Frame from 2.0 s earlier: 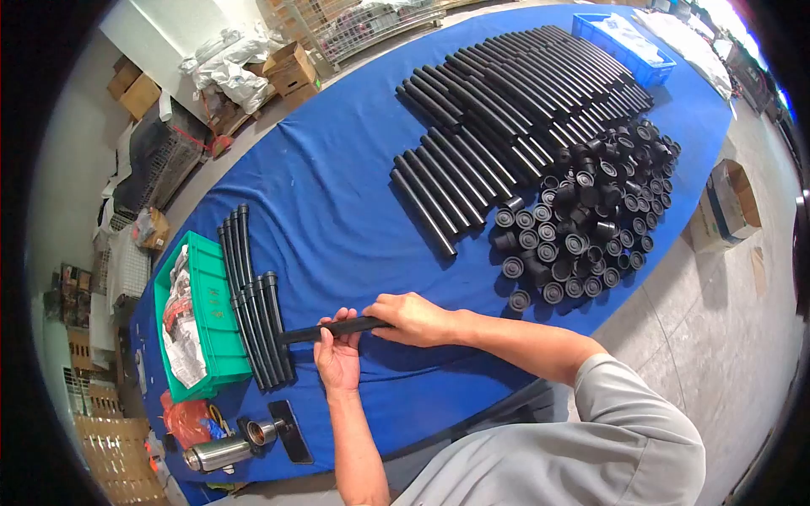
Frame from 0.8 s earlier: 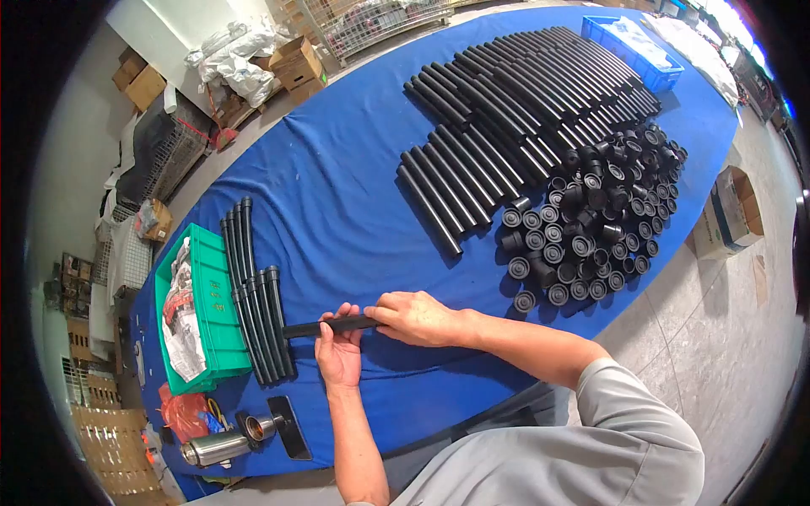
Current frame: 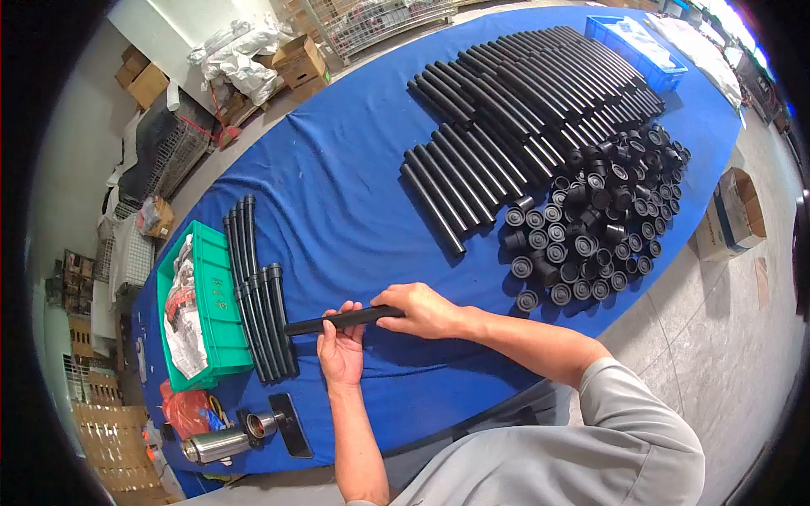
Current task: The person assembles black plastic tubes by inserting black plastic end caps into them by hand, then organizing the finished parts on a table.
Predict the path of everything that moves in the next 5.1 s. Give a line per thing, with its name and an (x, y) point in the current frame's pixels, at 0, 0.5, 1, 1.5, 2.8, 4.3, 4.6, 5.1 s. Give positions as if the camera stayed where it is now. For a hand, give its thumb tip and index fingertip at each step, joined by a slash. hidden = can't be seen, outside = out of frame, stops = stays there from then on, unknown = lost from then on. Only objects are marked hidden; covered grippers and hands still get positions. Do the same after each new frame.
black plastic tube with end cap: (344, 319) (344, 321) (343, 320) (344, 319) (343, 318) (258, 225) stops
left hand: (323, 323)/(332, 311) (321, 323)/(331, 312) (322, 321)/(332, 312) (324, 320)/(334, 310) (319, 322)/(332, 312) (269, 216)/(262, 215) (268, 225)/(256, 220) (261, 228)/(252, 224)
right hand: (384, 327)/(377, 305) (383, 330)/(384, 319) (382, 328)/(376, 306) (382, 326)/(375, 303) (383, 319)/(378, 299) (382, 297)/(378, 281) (383, 297)/(379, 287) (381, 298)/(380, 293)

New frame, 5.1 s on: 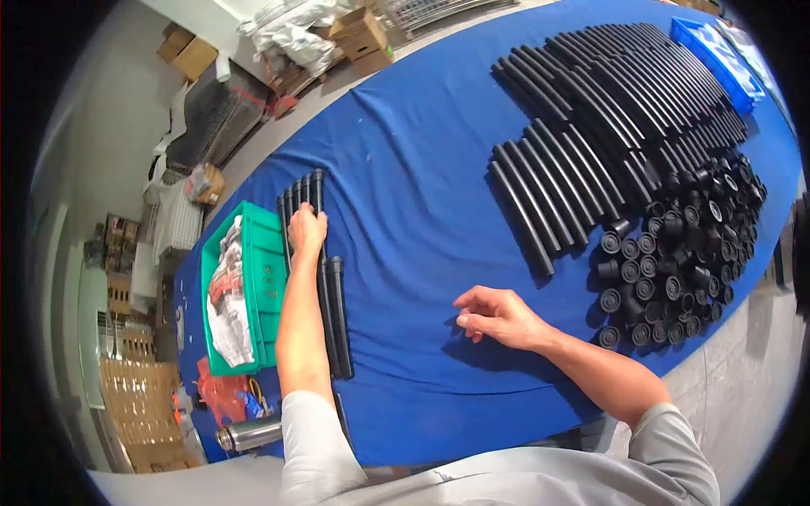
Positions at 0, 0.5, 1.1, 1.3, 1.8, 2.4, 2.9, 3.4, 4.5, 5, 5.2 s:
black plastic tube: (524, 218) (524, 219) (454, 258) (418, 277) (423, 281) (423, 281) (423, 281) (423, 281) (411, 275) (426, 373) (438, 385)
black plastic end cap: hidden hidden hidden hidden hidden (689, 293) (615, 276) (519, 282) (477, 288) stops
black plastic end cap: hidden hidden hidden hidden hidden hidden (600, 283) (579, 277) stops
left hand: (321, 214)/(310, 208) (500, 251)/(524, 220) (462, 260)/(455, 232) (428, 272)/(415, 247) (657, 319)/(676, 284) (688, 316)/(702, 292) (624, 286)/(624, 262) (543, 293)/(530, 264) (421, 276)/(385, 261) (421, 359)/(421, 358) (430, 379)/(429, 373)
right hand: (460, 318)/(457, 308) (455, 350)/(454, 338) (461, 385)/(471, 371) (461, 383)/(469, 371) (464, 376)/(469, 367) (467, 381)/(479, 372) (456, 369)/(458, 357) (453, 368)/(453, 357) (456, 388)/(469, 377) (452, 397)/(423, 355) (452, 407)/(427, 380)

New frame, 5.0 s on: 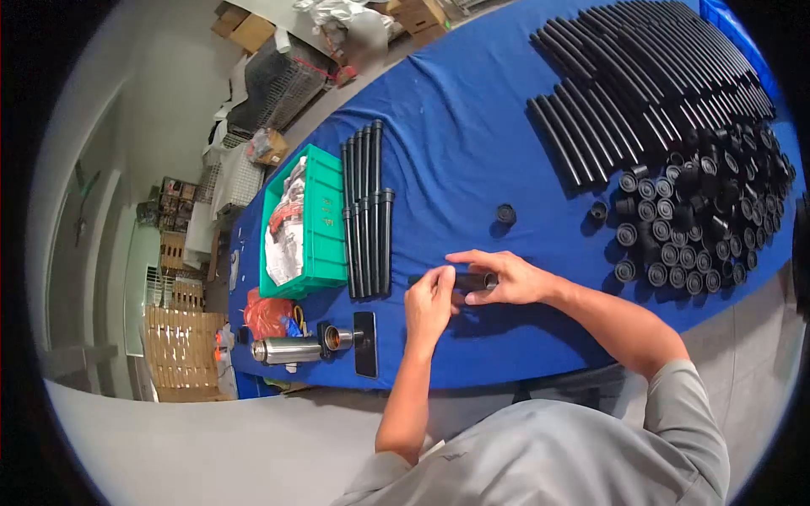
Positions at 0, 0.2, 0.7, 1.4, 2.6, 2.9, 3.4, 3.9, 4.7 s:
black plastic tube: (452, 282) (462, 295) (462, 299) (461, 306) (456, 279) (456, 298) (462, 306) (465, 315) (458, 299)
left hand: (449, 267)/(451, 273) (455, 286)/(456, 288) (460, 313)/(451, 297) (458, 324)/(455, 304) (455, 285)/(436, 269) (454, 312)/(443, 296) (456, 322)/(454, 303) (458, 329)/(452, 310) (444, 304)/(470, 297)
right hand: (471, 301)/(450, 260) (469, 310)/(451, 285) (478, 311)/(458, 295) (479, 318)/(458, 303) (473, 294)/(456, 274) (476, 307)/(447, 291) (479, 322)/(453, 306) (484, 332)/(451, 315) (479, 310)/(453, 292)

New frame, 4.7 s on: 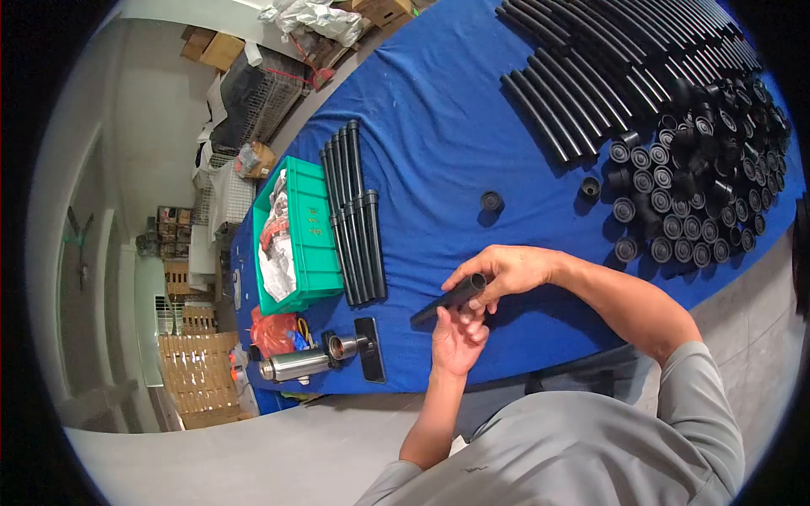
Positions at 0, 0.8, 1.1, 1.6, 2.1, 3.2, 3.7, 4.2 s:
black plastic tube: (451, 299) (404, 230) (415, 226) (418, 226) (419, 222) (431, 224) stops
black plastic end cap: (491, 201) (487, 207) (483, 214) (485, 218) (484, 220) (493, 220) stops
left hand: (438, 305)/(464, 294) (433, 225)/(414, 213) (440, 220)/(423, 210) (445, 220)/(428, 214) (446, 217)/(434, 213) (422, 223)/(419, 214) (424, 220)/(424, 211) (425, 218)/(426, 210)
right hand: (473, 309)/(444, 292) (482, 222)/(487, 198) (476, 229)/(476, 206) (475, 233)/(473, 209) (471, 234)/(471, 211) (470, 231)/(477, 219) (471, 238)/(474, 214) (474, 236)/(475, 213)

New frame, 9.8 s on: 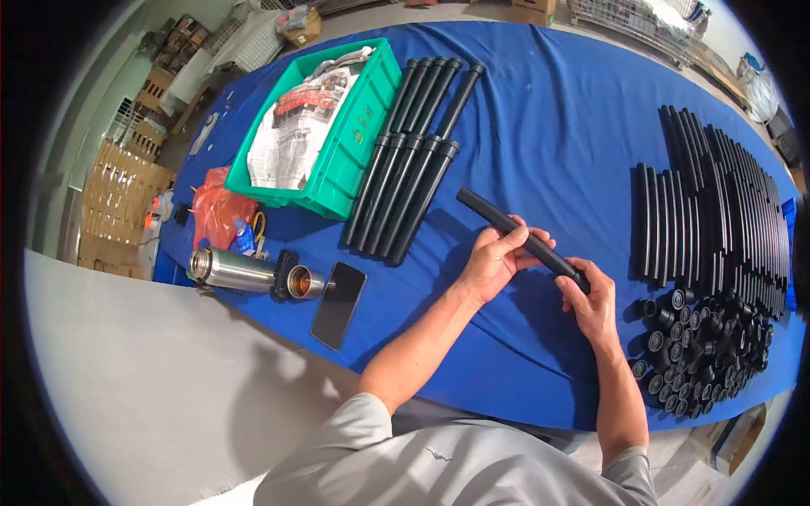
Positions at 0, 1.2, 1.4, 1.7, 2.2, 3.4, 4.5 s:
black plastic tube: (524, 239) (524, 236) (524, 238) (539, 247) (554, 252) (482, 103) (463, 100)
black plastic end cap: (581, 283) (580, 282) (583, 287) (605, 288) (608, 258) (494, 64) (488, 68)
left hand: (521, 226)/(525, 224) (526, 231)/(524, 224) (524, 232)/(524, 223) (450, 190)/(440, 170) (505, 258)/(509, 237) (485, 100)/(470, 106) (463, 105)/(456, 88)
right hand: (559, 278)/(563, 265) (557, 278)/(568, 260) (557, 280)/(561, 264) (569, 276)/(562, 265) (574, 280)/(583, 241) (550, 290)/(550, 275) (550, 290)/(550, 277)

